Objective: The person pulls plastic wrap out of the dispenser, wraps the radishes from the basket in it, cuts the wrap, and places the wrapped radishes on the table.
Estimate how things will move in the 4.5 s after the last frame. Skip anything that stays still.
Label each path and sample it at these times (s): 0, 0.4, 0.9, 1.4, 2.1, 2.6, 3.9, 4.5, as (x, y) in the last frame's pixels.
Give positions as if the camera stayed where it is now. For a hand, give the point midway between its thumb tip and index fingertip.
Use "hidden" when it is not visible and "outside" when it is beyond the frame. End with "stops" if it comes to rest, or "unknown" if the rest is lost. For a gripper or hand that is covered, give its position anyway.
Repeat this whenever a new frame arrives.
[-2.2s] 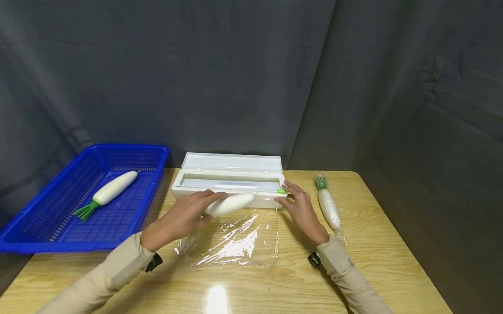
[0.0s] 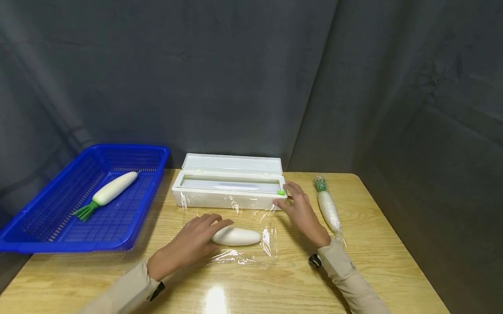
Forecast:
sheet of clear plastic wrap: (227, 240) (227, 240) (227, 240) (227, 239) (228, 236) (229, 228) (230, 221) (230, 222)
left hand: (228, 238) (218, 242) (207, 265) (200, 270) (195, 260) (198, 246) (203, 223) (204, 223)
right hand: (282, 194) (276, 199) (267, 250) (268, 271) (276, 260) (275, 252) (272, 229) (270, 229)

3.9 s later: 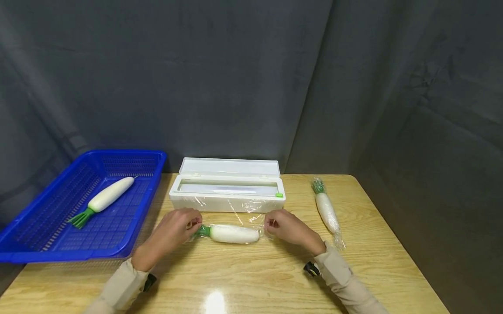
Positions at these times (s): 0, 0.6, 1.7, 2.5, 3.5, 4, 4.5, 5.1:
white radish with green leaves: (229, 233) (229, 233) (230, 230) (228, 226) (230, 223) (230, 221) (231, 222) (233, 224)
left hand: (201, 228) (202, 227) (221, 234) (218, 225) (224, 224) (225, 224) (224, 224) (229, 223)
right hand: (271, 232) (268, 232) (246, 236) (247, 230) (246, 226) (251, 225) (254, 228) (259, 216)

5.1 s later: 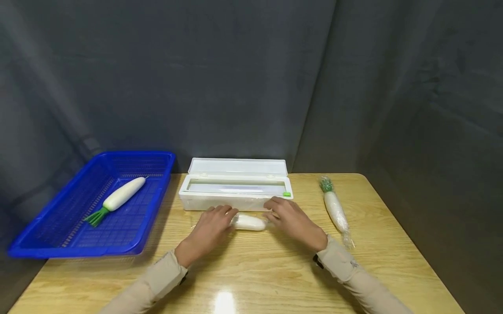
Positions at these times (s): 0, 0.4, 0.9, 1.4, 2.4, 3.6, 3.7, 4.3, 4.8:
green slide cutter of the dispenser: (287, 194) (287, 194) (287, 194) (287, 194) (287, 194) (279, 194) (277, 194) (266, 194) (258, 193)
left hand: (236, 222) (250, 214) (268, 204) (281, 197) (289, 197) (280, 196) (280, 196) (271, 196) (260, 194)
right hand: (266, 215) (285, 194) (285, 200) (283, 198) (284, 197) (283, 199) stops

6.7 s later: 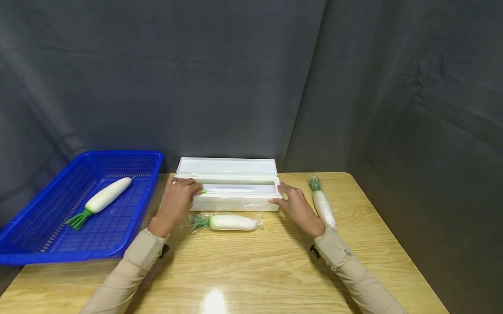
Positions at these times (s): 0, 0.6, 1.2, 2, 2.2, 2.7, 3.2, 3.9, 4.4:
green slide cutter of the dispenser: (203, 191) (192, 187) (182, 188) (179, 187) stops
left hand: (202, 191) (190, 186) (194, 187) (188, 187) (187, 186) (180, 186) (190, 184) (227, 218) (229, 219)
right hand: (279, 203) (278, 195) (281, 195) (277, 193) (275, 192) (278, 195) (278, 188) stops

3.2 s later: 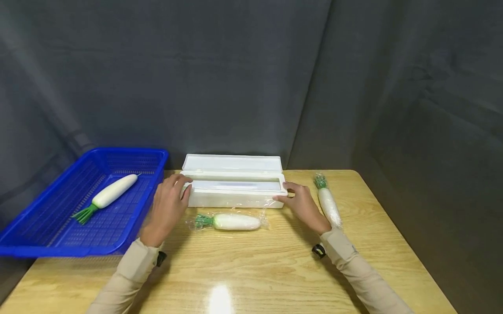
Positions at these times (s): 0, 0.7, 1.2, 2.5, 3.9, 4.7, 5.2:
white radish with green leaves: (231, 222) (231, 222) (233, 218) (236, 227) (240, 230) stops
sheet of clear plastic wrap: (229, 220) (230, 220) (231, 216) (236, 224) (239, 228) (240, 231) (242, 233)
left hand: (190, 185) (226, 221) (229, 221) (234, 233) (237, 231) (240, 234) (242, 235)
right hand: (281, 192) (282, 192) (282, 191) (255, 230) (256, 235) (257, 241) (260, 238)

